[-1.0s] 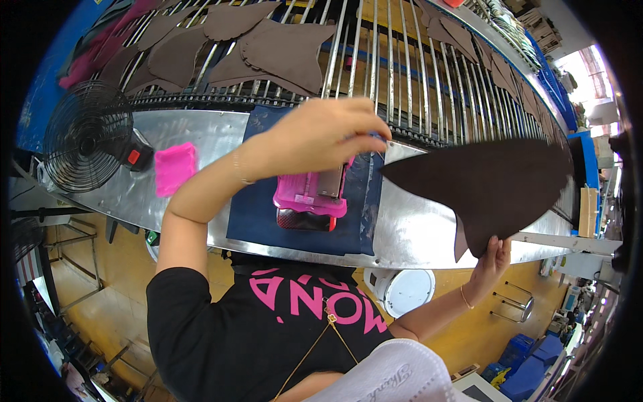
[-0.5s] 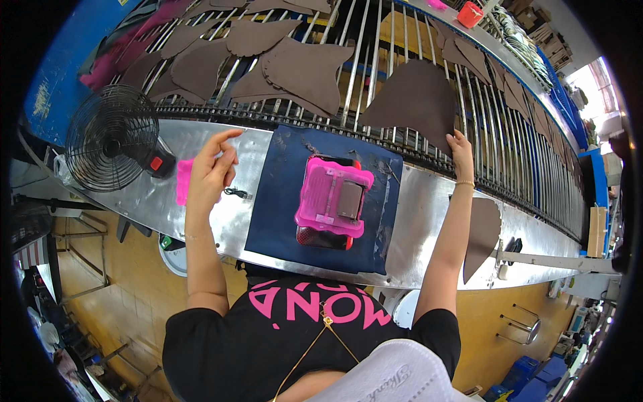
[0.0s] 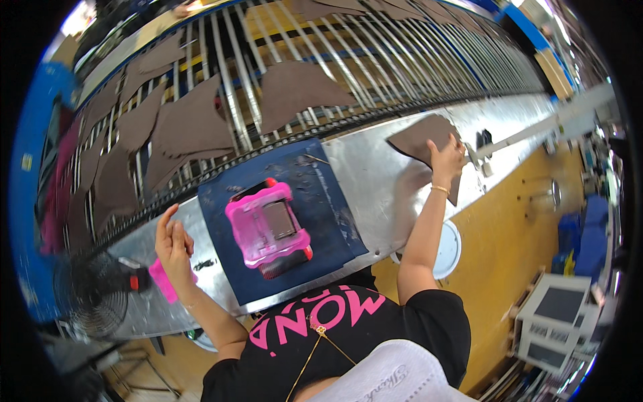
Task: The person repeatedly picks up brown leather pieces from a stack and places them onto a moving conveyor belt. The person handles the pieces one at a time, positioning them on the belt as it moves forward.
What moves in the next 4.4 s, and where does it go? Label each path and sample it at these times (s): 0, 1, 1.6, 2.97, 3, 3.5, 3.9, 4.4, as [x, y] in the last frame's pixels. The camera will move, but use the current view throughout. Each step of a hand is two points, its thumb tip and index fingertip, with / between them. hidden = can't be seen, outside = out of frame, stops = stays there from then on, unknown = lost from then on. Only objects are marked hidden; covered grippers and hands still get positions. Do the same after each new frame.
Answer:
brown leather piece: [426, 142] [438, 139] [219, 106] [393, 190] [398, 189] [392, 76] [268, 78] [265, 95]
left hand: [177, 221]/[176, 206] [178, 214]/[180, 202] [162, 209]/[155, 193] [277, 213]/[273, 211] [285, 211]/[280, 208] [197, 147]/[172, 116] [196, 292]/[172, 296] [204, 287]/[180, 290]
right hand: [429, 142]/[449, 135] [460, 165]/[462, 163] [332, 147]/[334, 130] [415, 199]/[418, 194] [422, 202]/[426, 198] [447, 116]/[451, 97] [303, 88]/[306, 76] [345, 94]/[349, 88]

